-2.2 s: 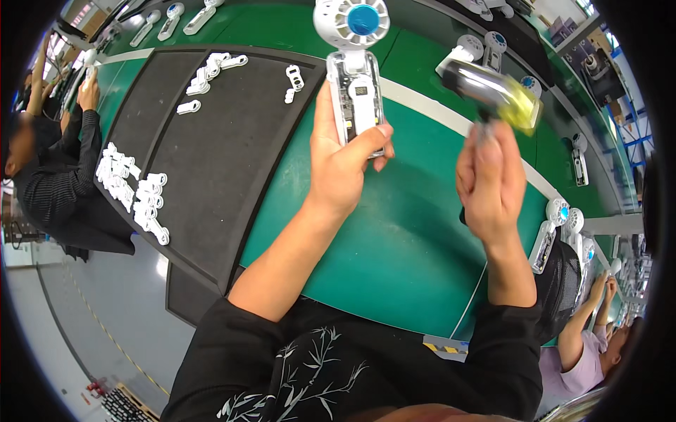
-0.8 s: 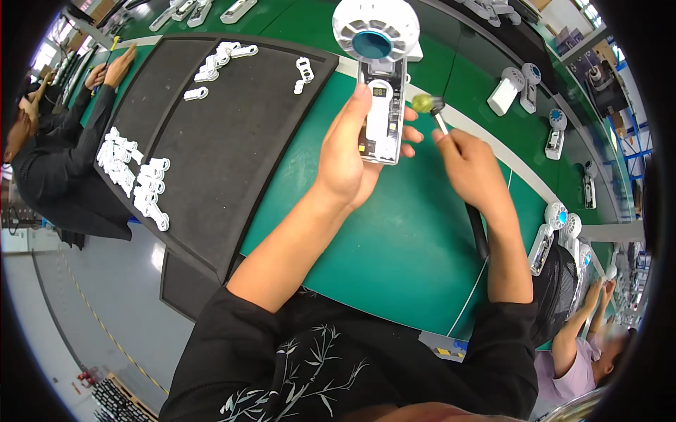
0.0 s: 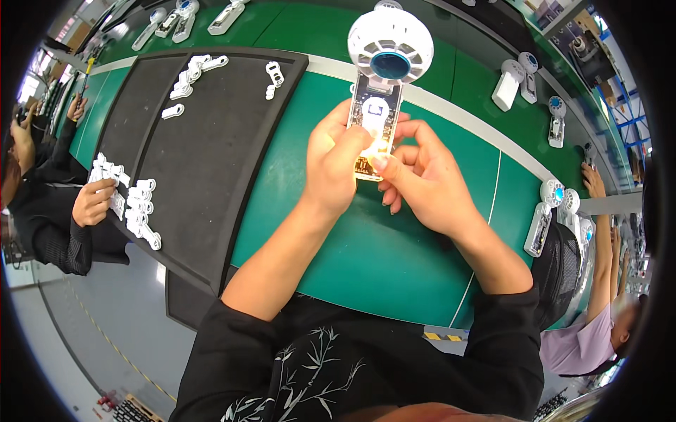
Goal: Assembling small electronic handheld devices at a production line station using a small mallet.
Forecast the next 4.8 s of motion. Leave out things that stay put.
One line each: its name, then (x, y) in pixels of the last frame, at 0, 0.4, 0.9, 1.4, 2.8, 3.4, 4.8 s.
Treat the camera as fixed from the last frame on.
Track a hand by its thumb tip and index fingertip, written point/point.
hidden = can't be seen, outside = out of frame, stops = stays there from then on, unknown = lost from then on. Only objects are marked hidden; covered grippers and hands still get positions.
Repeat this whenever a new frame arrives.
white handheld fan: (380, 100) (430, 106) (495, 126) (473, 60) (511, 91) stops
white handheld fan: hidden (416, 41) (416, 41) (416, 41) (416, 41) (506, 74) (355, 100)
white handheld fan: (507, 85) (507, 85) (507, 85) (507, 85) (546, 113) (554, 127) (554, 127)
white handheld fan: (227, 17) (227, 17) (227, 17) (227, 17) (227, 17) (227, 17) (407, 85)
left hand: (366, 123)/(386, 106) (354, 134)/(378, 104) (340, 127)/(367, 103) (348, 102)/(369, 97) (336, 108)/(372, 107) unknown
right hand: (374, 160)/(382, 143) (364, 172)/(373, 151) (346, 174)/(344, 169) (412, 52)/(397, 64) (537, 118)/(541, 120) (504, 89)/(518, 86) (419, 112)/(434, 92)

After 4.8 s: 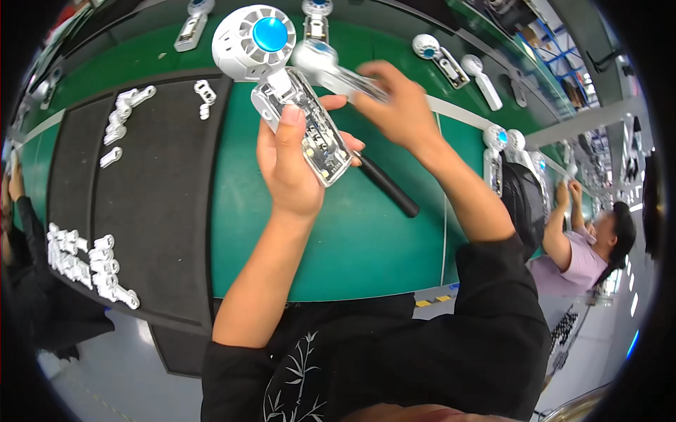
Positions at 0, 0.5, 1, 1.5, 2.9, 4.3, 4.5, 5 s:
small mallet with black grip: (372, 172) (372, 172) (372, 172) (372, 172) (372, 172) (385, 136) (366, 157) (362, 163)
white handheld fan: (287, 100) (272, 112) (256, 114) (215, 103) (334, 85) (268, 93) (267, 98) (294, 93)
white handheld fan: (338, 74) (463, 154) stops
left hand: (276, 106)/(303, 88) (325, 108)/(324, 104) (353, 118)/(354, 102) (337, 115)/(328, 96) (351, 136)/(334, 108) (297, 97)/(299, 87) (265, 95)/(291, 87) (289, 114)/(310, 95)
right hand: (353, 97)/(363, 75) (383, 107)/(382, 96) (123, 154)/(123, 134) (161, 162)/(166, 148) (349, 130)/(360, 121) (368, 112)/(367, 136) (347, 112)/(352, 121) (348, 107)/(350, 107)

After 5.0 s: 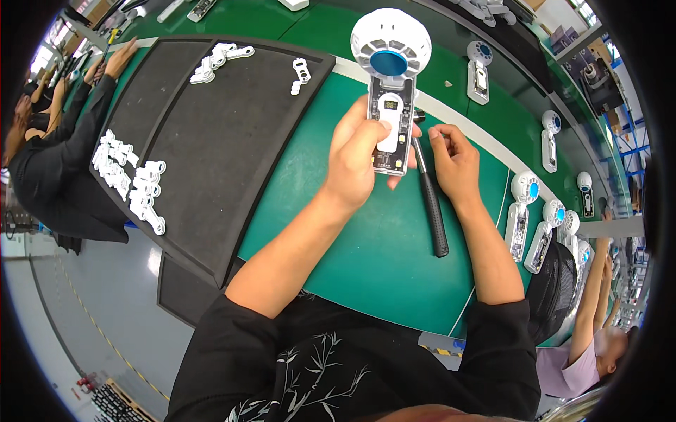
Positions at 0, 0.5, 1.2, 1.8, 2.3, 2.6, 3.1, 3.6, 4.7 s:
white handheld fan: (390, 97) (404, 107) (397, 102) (448, 66) (433, 49) (433, 49) hidden hidden hidden
white handheld fan: (202, 8) (202, 8) (202, 8) (202, 8) (202, 8) (239, 7) (268, 24) (267, 70) (323, 89)
left hand: (377, 117)/(401, 107) (389, 130)/(411, 110) (388, 123)/(407, 109) (433, 129)/(417, 108) (406, 128)/(383, 106) (405, 126)/(382, 104) (370, 83)/(352, 81) (402, 93)/(382, 61) (396, 127)/(400, 108)
right hand: (432, 133)/(433, 134) (434, 135)/(434, 136) (442, 131)/(441, 129) (458, 66)/(442, 77) (246, 23)/(270, 13) (260, 7)/outside (346, 6)/(346, 9) (241, 140)/(219, 130) (369, 130)/(361, 101)

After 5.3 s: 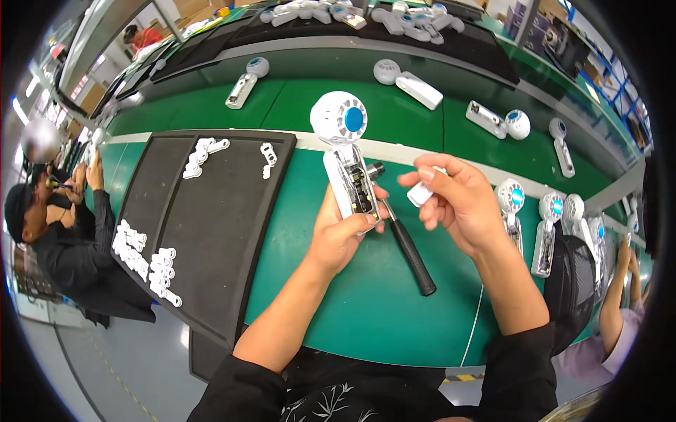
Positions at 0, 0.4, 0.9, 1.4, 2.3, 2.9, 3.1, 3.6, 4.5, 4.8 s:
small mallet with black grip: (400, 232) (400, 232) (400, 232) (400, 232) (412, 226) (474, 251) (448, 225) (427, 230) (403, 268) (403, 268)
white handheld fan: (346, 160) (350, 162) (372, 178) (354, 170) (324, 157) (334, 161) (343, 161) (345, 167) (426, 196) (544, 187)
left hand: (369, 219)/(365, 175) (377, 222)/(361, 172) (388, 226)/(366, 174) (378, 219)/(364, 183) (365, 212)/(351, 171) (365, 220)/(356, 180) (368, 219)/(360, 181) (327, 174)/(356, 166) (342, 195)/(394, 181) (374, 219)/(404, 182)
right hand: (426, 170)/(414, 166) (407, 201)/(396, 186) (392, 220)/(391, 210) (387, 221)/(395, 189) (412, 231)/(423, 249) (431, 239)/(430, 255) (406, 231)/(414, 248) (402, 208)/(409, 222) (388, 211)/(384, 210) (526, 219)/(526, 195)

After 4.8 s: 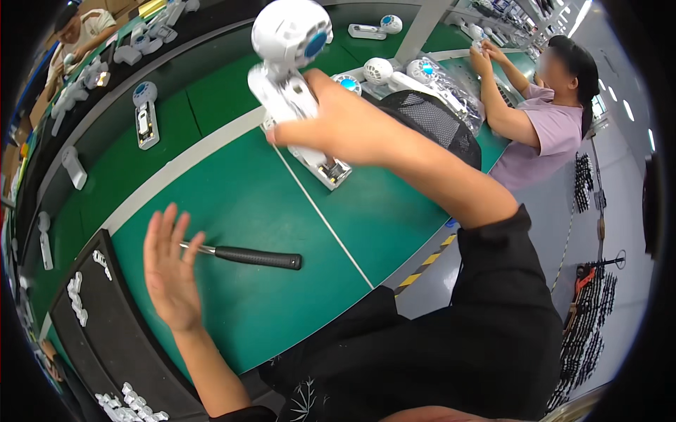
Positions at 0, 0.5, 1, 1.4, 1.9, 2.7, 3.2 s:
white handheld fan: (290, 90) (178, 270) (171, 276) (176, 272) (201, 246) (174, 87) (174, 87)
white handheld fan: (396, 79) (396, 79) (383, 72) (374, 81) (374, 81) hidden hidden
white handheld fan: (438, 84) (438, 84) (438, 84) (438, 84) (379, 48) (122, 113) (182, 22)
left hand: (141, 272)/(160, 210) (160, 264)/(173, 236) (158, 265)/(166, 241) (159, 260)/(164, 236) (189, 245)/(190, 218) (132, 259)/(136, 241) (172, 256)/(152, 245)
right hand: (262, 146)/(268, 116) (372, 76)/(380, 74) (387, 92)/(403, 81) (429, 79)/(436, 74) (399, 93)/(403, 83) (138, 118)/(151, 120) (182, 10)/(189, 6)

